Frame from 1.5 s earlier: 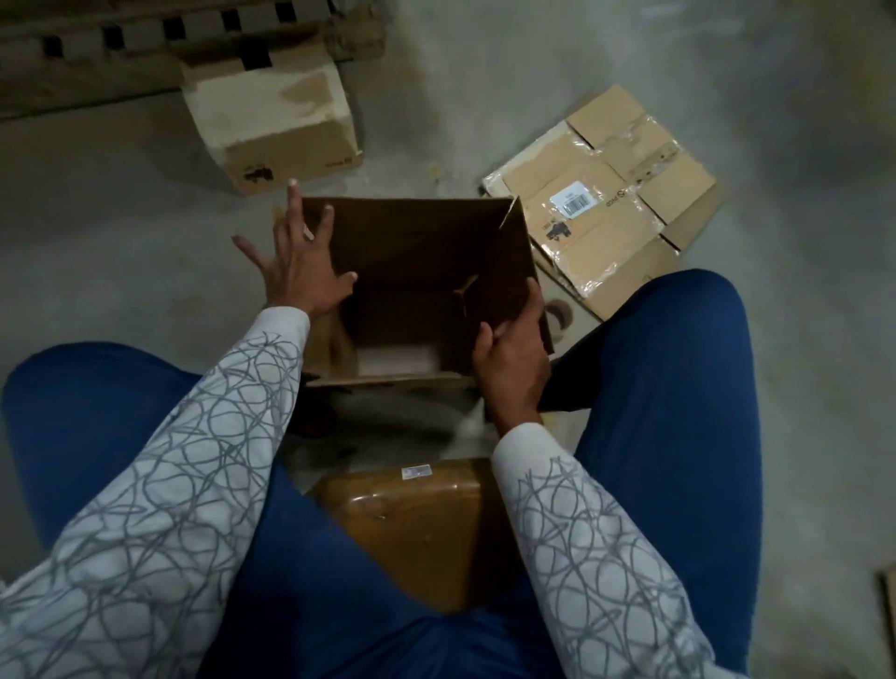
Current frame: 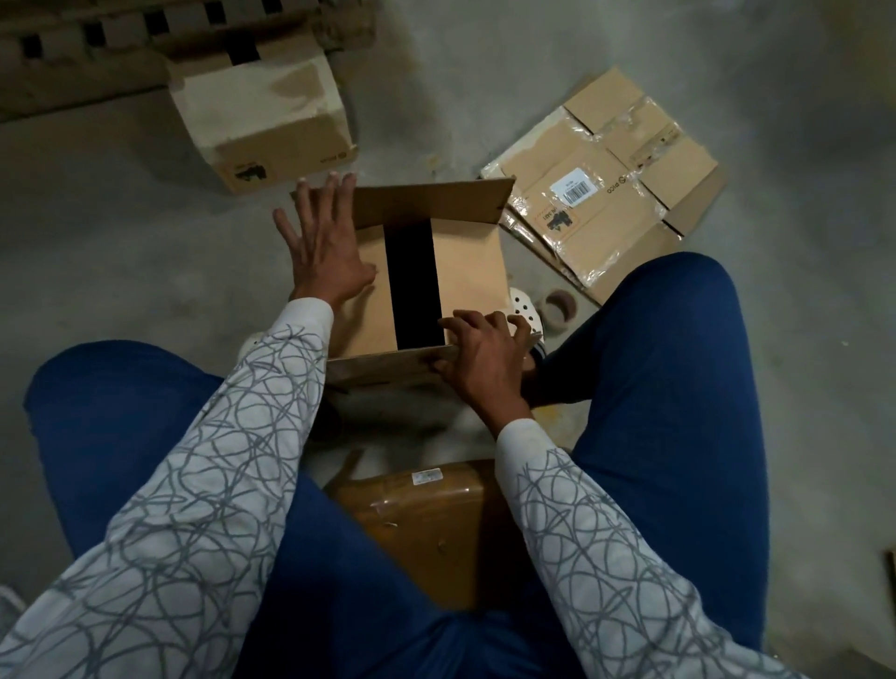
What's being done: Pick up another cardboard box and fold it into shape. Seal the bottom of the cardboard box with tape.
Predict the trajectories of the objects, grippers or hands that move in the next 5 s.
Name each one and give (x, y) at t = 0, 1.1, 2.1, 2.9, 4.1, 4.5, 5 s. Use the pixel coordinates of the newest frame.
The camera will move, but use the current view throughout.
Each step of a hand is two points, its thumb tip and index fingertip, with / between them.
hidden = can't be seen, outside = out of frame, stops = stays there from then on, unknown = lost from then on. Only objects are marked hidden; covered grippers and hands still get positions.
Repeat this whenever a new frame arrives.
brown cardboard box: (417, 287) (413, 299) (405, 294) (410, 282) (405, 286) (413, 288) (416, 333)
roll of clear packing tape: (559, 308) (559, 308) (559, 308) (559, 308) (557, 292) (554, 253) (503, 404)
left hand: (374, 273)/(349, 178) (401, 342)/(360, 294) (432, 343)/(409, 291) (474, 338)/(451, 292) (467, 342)/(448, 297) (469, 336)/(452, 288) (512, 448)/(495, 356)
right hand: (429, 356)/(443, 317) (443, 329)/(492, 286) (484, 289)/(508, 281) (518, 309)/(534, 310) (547, 303)/(548, 304) (560, 241)/(559, 247) (507, 380)/(492, 377)

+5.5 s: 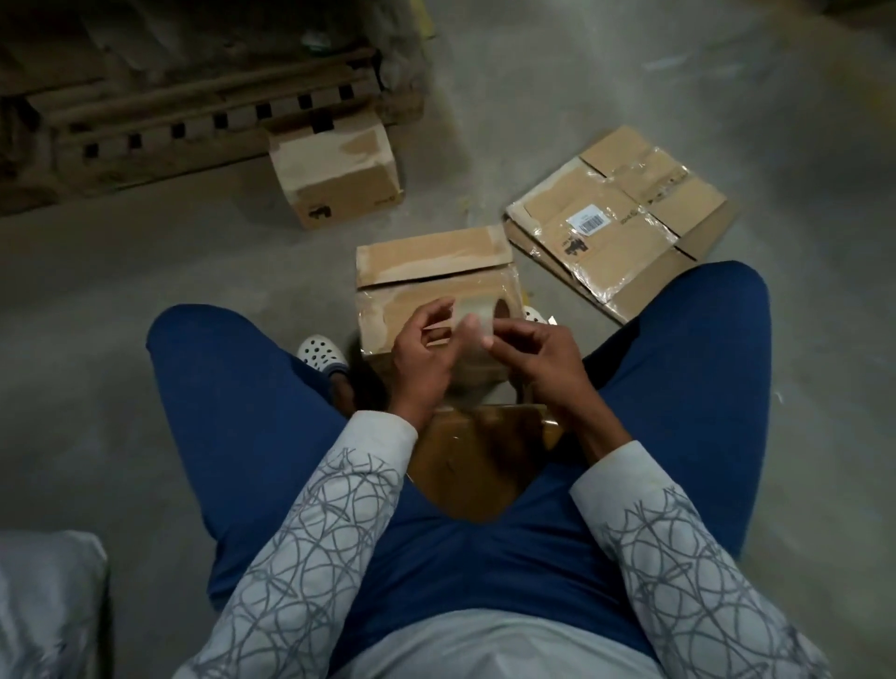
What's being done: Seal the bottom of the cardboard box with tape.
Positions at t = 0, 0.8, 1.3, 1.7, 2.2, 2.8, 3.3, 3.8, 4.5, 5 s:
roll of clear packing tape: (479, 321) (493, 341) (455, 338) (465, 340) (461, 350) (466, 347) (471, 343) (478, 331) (486, 332) (487, 330)
left hand: (474, 321)/(459, 305) (488, 381)/(483, 357) (448, 313)/(453, 312) (448, 322)/(447, 310) (439, 333)/(432, 317) (441, 328)/(441, 329) (448, 324)/(452, 323) (452, 328)/(448, 318) (459, 333)/(455, 326) (460, 329)/(458, 325)
right hand: (485, 337)/(480, 323) (508, 309)/(497, 323) (457, 364)/(453, 357) (467, 373)/(467, 355) (470, 366)/(465, 343) (462, 345)/(467, 325) (475, 338)/(474, 324) (480, 331)/(481, 314) (487, 333)/(486, 321) (487, 333)/(486, 318)

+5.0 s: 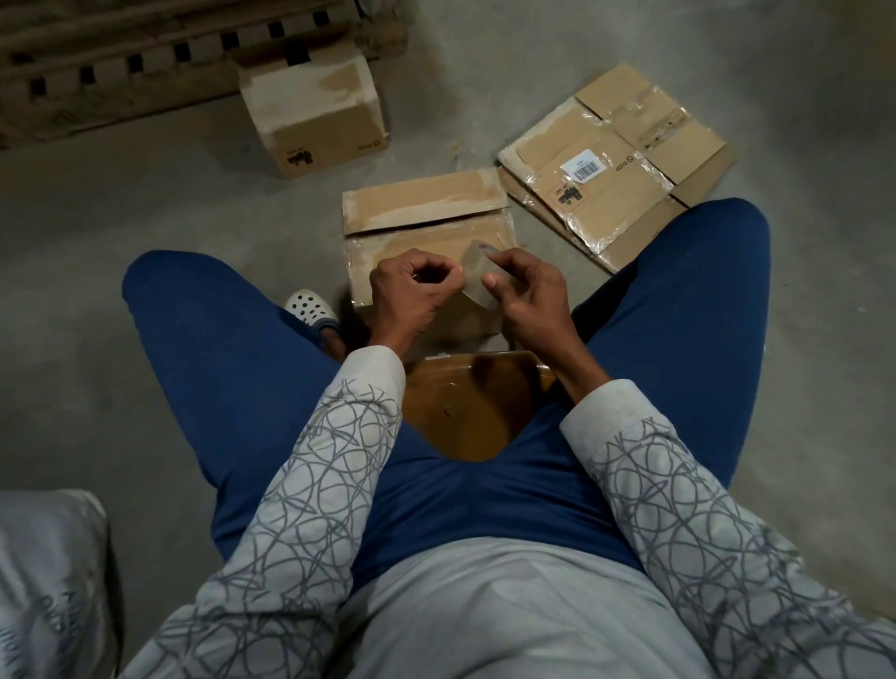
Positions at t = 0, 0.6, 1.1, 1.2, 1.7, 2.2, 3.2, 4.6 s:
roll of clear packing tape: (484, 274) (488, 278) (488, 276) (488, 277) (488, 270) (487, 267) (494, 267) (495, 258)

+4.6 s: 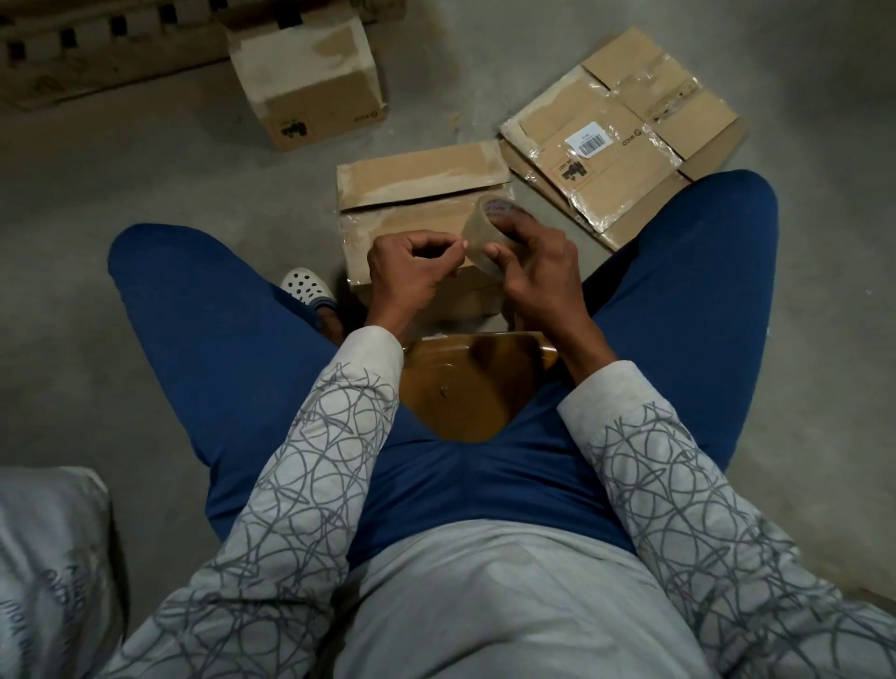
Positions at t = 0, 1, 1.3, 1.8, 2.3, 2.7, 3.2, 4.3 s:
left hand: (460, 248)/(457, 242) (462, 256)/(459, 252) (461, 257)/(456, 245) (463, 263)/(459, 261) (464, 260)/(460, 256) (461, 254)/(458, 247) (472, 253)/(463, 251) (469, 254)/(466, 251)

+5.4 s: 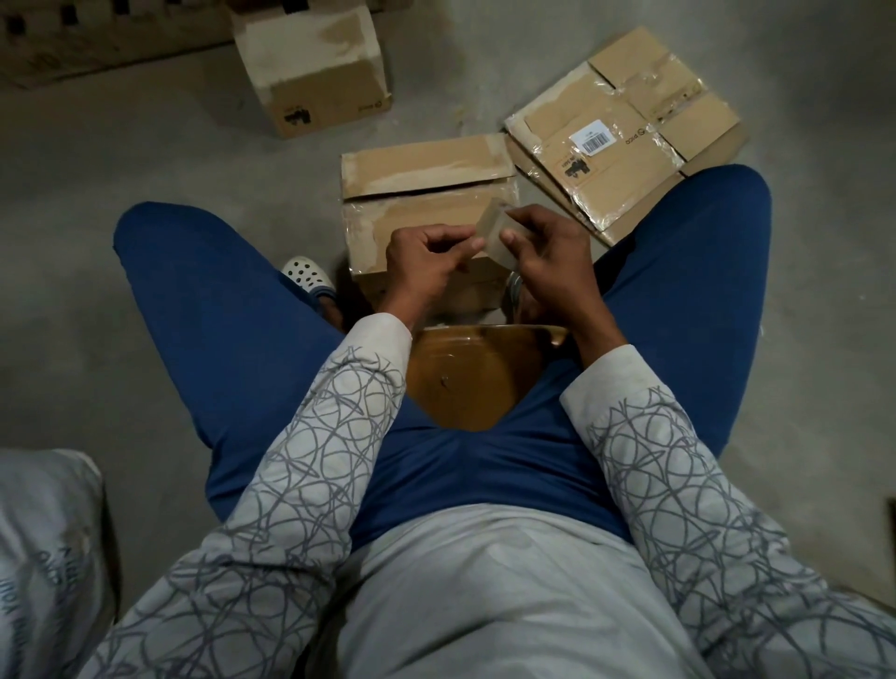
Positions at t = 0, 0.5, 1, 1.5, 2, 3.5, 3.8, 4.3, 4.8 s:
roll of clear packing tape: (504, 234) (490, 249) (489, 264) (483, 268) (472, 255) (473, 241) (471, 230) (484, 214) (504, 224)
left hand: (477, 245)/(471, 232) (457, 253)/(457, 244) (489, 239)/(474, 230) (460, 238)/(455, 234) (450, 225)/(446, 226) (454, 203)/(444, 211) (442, 189)/(437, 199) (398, 173)/(394, 179) (376, 164)/(377, 174)
right hand: (504, 232)/(504, 215) (492, 238)/(492, 228) (490, 235)/(486, 240) (483, 248)/(478, 249) (478, 241)/(476, 233) (486, 243)/(481, 233) (490, 233)/(483, 216) (518, 229)/(508, 216) (526, 201)/(509, 212)

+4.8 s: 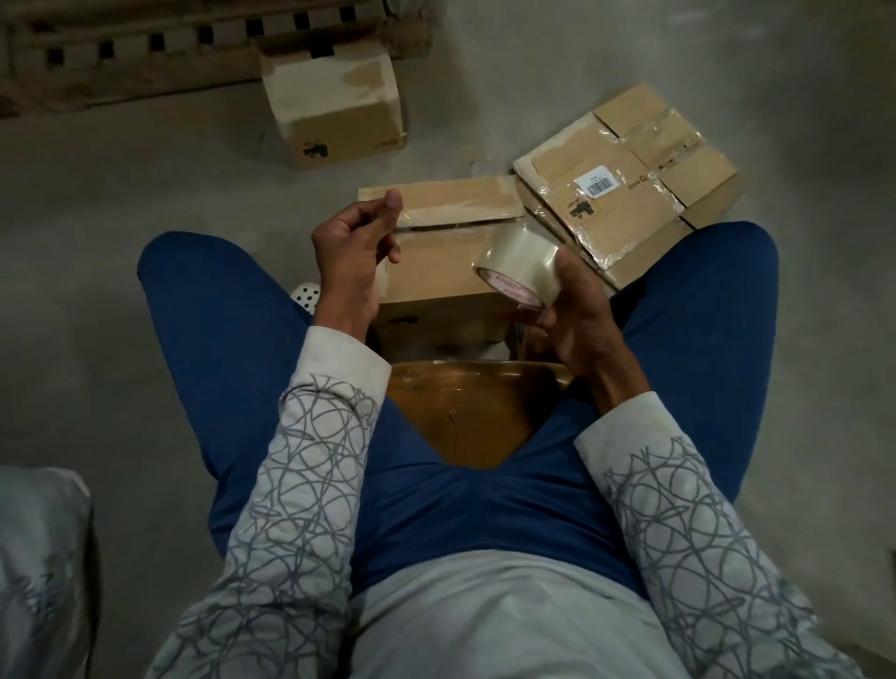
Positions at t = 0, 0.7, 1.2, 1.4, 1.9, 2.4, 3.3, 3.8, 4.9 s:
roll of clear packing tape: (519, 266) (515, 276) (535, 249) (539, 245) (553, 244) (548, 265) (515, 287) (482, 308) (562, 216)
left hand: (399, 205)/(399, 214) (381, 232)/(381, 206) (406, 243)/(422, 240) (404, 222)/(429, 233) (407, 219)/(421, 248) (418, 234)/(431, 249) (413, 254)/(411, 258) (365, 237)/(364, 244) (347, 220)/(344, 229)
right hand: (543, 247)/(523, 254) (516, 312)/(552, 292) (527, 299)/(553, 272) (528, 296)/(555, 270) (543, 288)/(569, 282) (542, 272)/(575, 221) (504, 320)/(517, 262) (471, 290)/(503, 321) (515, 226)/(537, 220)

